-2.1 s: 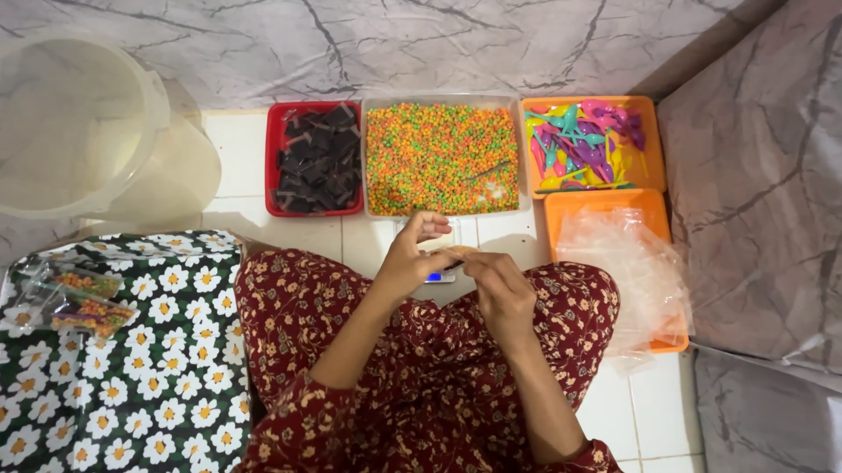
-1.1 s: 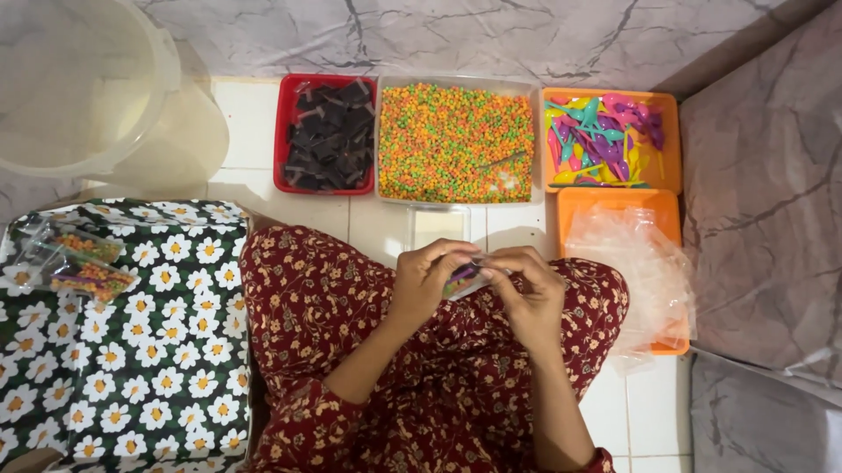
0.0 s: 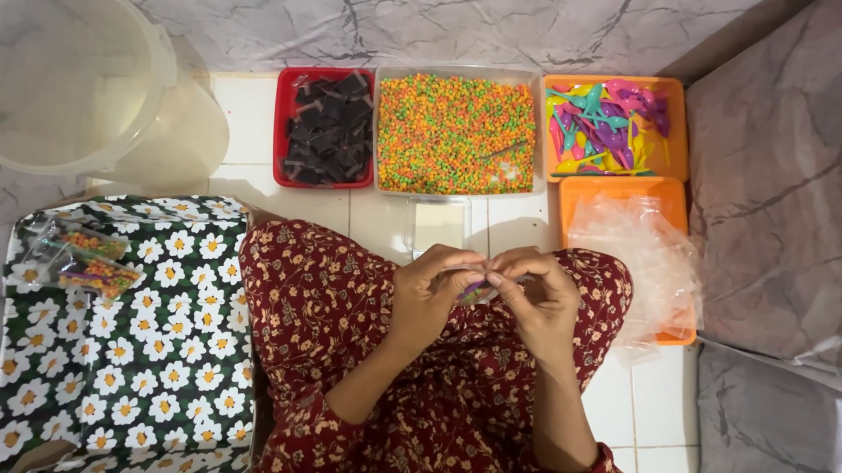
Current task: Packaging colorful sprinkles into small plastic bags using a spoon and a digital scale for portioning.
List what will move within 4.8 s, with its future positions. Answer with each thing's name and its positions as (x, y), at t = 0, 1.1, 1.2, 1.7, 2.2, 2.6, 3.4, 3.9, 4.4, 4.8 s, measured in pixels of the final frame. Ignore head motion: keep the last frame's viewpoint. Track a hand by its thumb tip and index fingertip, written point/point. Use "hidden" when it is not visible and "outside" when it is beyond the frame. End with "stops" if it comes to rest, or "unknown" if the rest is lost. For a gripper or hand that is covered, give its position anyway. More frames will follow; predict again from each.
right hand: (488, 275)/(502, 276) (500, 276)/(501, 272) (498, 275)/(498, 270) (486, 269)/(490, 266) (485, 266)/(487, 266) (487, 266)/(506, 260) (494, 273)/(530, 240) (500, 271)/(556, 246) stops

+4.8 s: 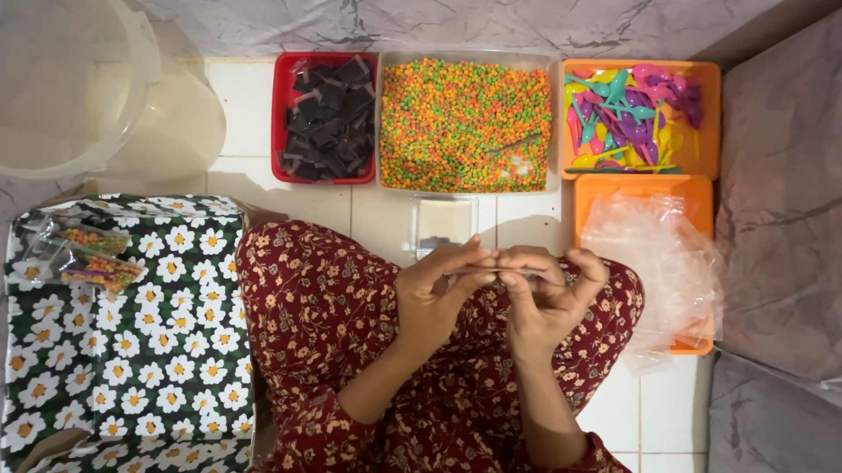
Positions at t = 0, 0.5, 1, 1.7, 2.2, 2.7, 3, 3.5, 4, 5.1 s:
clear bag of sprinkles with purple spoon: (497, 272) (396, 251) (145, 342) (76, 342) (83, 321) (99, 301) stops
left hand: (490, 272)/(487, 251) (349, 251)/(345, 240) (56, 393)/(44, 384) (41, 377)/outside (45, 348)/outside (102, 335)/(14, 393) (160, 291)/(104, 330) (389, 253)/(371, 204) (383, 249)/(374, 212) (375, 244)/(367, 213)
right hand: (503, 268)/(570, 252) (564, 221)/(578, 201) (516, 233)/(521, 215) (521, 233)/(523, 216) (512, 244)/(515, 220) (508, 247)/(512, 217) (502, 246)/(502, 217) (517, 224)/(524, 204) (660, 279)/(683, 268) (646, 257)/(675, 245)

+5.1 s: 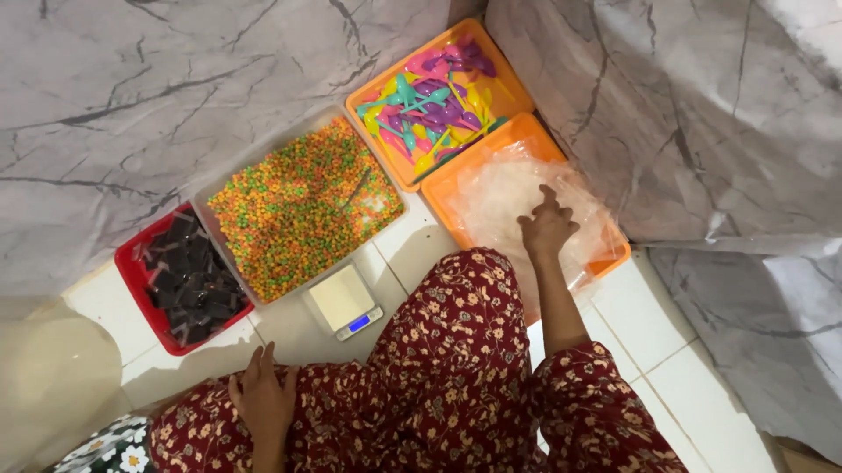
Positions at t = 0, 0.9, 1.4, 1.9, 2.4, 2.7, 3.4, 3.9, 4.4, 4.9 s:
small clear plastic bag: hidden (570, 191) (383, 346) (341, 384) (341, 397) (357, 377) (367, 335) (370, 262) (388, 224) (377, 235)
left hand: (293, 366)/(268, 345) (340, 368)/(334, 335) (367, 364)/(329, 326) (367, 388)/(323, 344) (362, 391)/(337, 353) (355, 393)/(362, 359) (394, 363)/(382, 302) (394, 269)/(369, 243) (411, 230)/(388, 206) (399, 242)/(377, 216)
right hand: (534, 213)/(548, 187) (564, 213)/(591, 189) (420, 314)/(413, 287) (350, 389)/(336, 372) (340, 410)/(347, 407) (363, 397)/(370, 397) (383, 353)/(385, 355) (446, 149)/(446, 146) (449, 139)/(450, 135) (425, 145)/(425, 143)

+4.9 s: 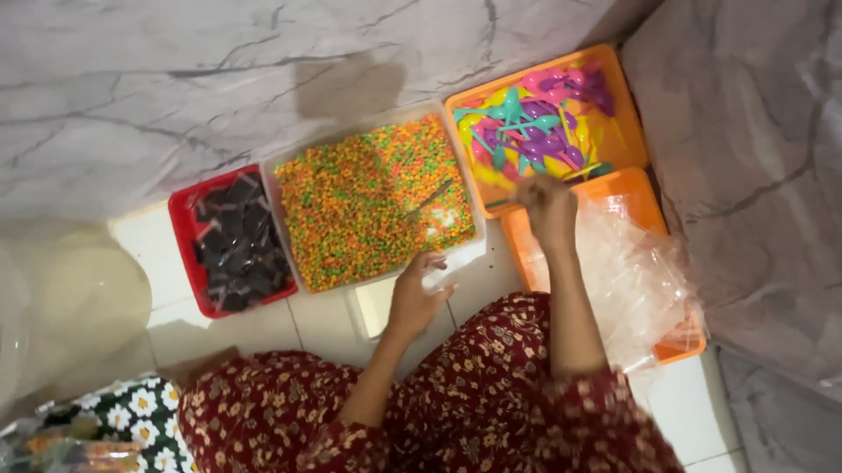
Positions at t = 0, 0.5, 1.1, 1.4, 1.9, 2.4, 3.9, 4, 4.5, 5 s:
small clear plastic bag: (437, 276) (407, 348) (329, 351) (302, 347) (305, 341) (317, 333) (310, 307) (314, 302) (348, 261) (306, 294)
metal spoon: (429, 200) (429, 200) (429, 200) (437, 209) (415, 214) (397, 239) (412, 240) (400, 235) (359, 243) (431, 218)
small yellow plastic spoon: (497, 180) (401, 348) (328, 353) (304, 348) (307, 342) (315, 337) (308, 305) (315, 300) hidden hidden
left hand: (458, 290)/(443, 256) (425, 357)/(411, 313) (355, 357)/(321, 327) (330, 345)/(292, 326) (332, 335)/(298, 319) (342, 337)/(304, 315) (341, 315)/(296, 281) (340, 312)/(298, 279) (377, 272)/(335, 232) (342, 304)/(296, 275)
right hand: (515, 193)/(516, 191) (415, 348)/(405, 343) (441, 280)/(440, 271) (450, 227)/(446, 217) (434, 223)/(428, 215) (399, 221)/(394, 219) (414, 225)/(413, 219) (419, 212)/(417, 207) (356, 239)/(347, 220) (447, 220)/(444, 207)

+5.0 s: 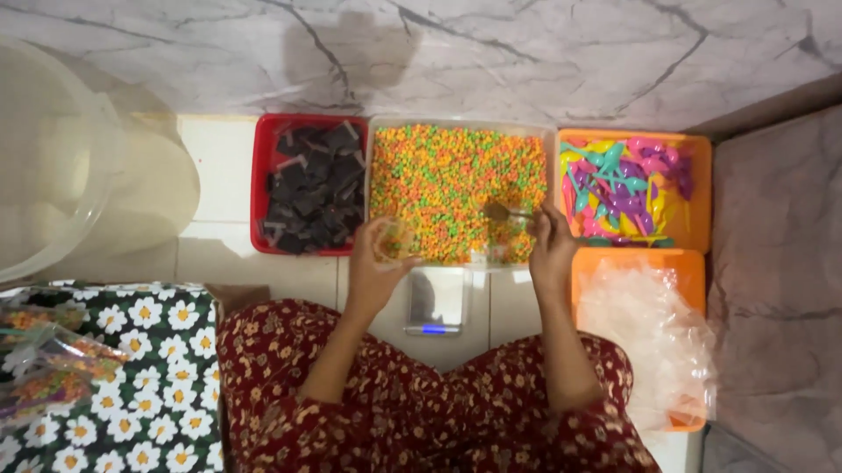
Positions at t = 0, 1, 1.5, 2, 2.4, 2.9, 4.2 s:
small clear plastic bag: (393, 242) (443, 221) (400, 231) (391, 228) (441, 213) (441, 219) (451, 293)
metal spoon: (514, 213) (474, 208) (511, 208) (492, 208) (497, 196) (514, 216) (488, 211)
left hand: (425, 262)/(389, 220) (465, 243)/(440, 194) (397, 214)/(386, 185) (421, 243)/(396, 202) (455, 232)/(437, 184) (459, 222)/(444, 195) (376, 314)/(380, 321)
right hand: (545, 218)/(542, 206) (494, 206)/(489, 192) (527, 214)/(525, 202) (535, 197)/(534, 186) (536, 187)/(535, 164) (552, 219)/(560, 207) (486, 289)/(497, 277)

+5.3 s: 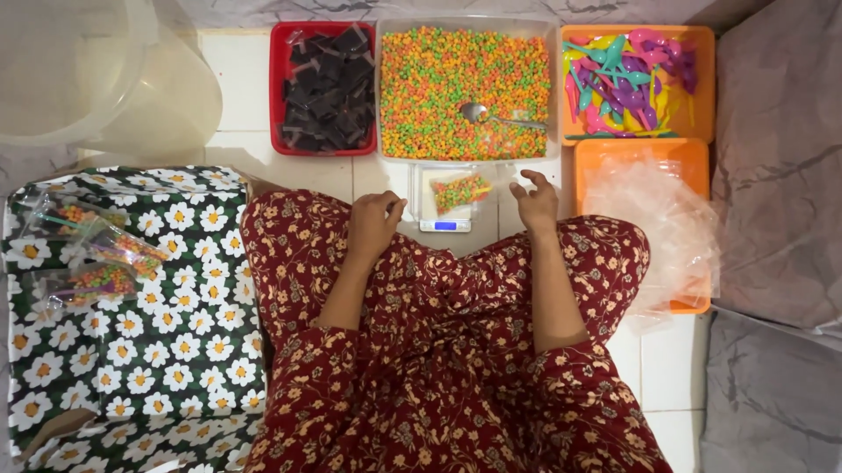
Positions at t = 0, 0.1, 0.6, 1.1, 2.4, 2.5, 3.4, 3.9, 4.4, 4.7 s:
small clear plastic bag: (460, 192) (460, 192) (460, 192) (454, 162) (387, 137) (403, 160) (450, 198) (454, 191) (466, 197) (464, 187)
dark chocolate sachet: hidden hidden hidden (298, 100) (356, 111) (386, 137) (452, 190) (450, 181) (468, 192) (472, 193)
left hand: (404, 201)/(397, 215) (396, 208)/(398, 197) (394, 187)/(389, 168) (302, 104)/(298, 93) (351, 109)/(353, 101) (383, 131)/(384, 127) (448, 183)/(448, 178) (437, 175)/(441, 174) (461, 181)/(463, 182) (461, 199)/(463, 189)
right hand: (513, 186)/(523, 174) (512, 185)/(523, 174) (495, 190)/(512, 184) (487, 172)/(491, 169) (399, 148)/(397, 143) (413, 163)/(413, 158) (459, 204)/(463, 204) (471, 199)/(472, 202) (473, 200)/(473, 203) (480, 203)/(481, 202)

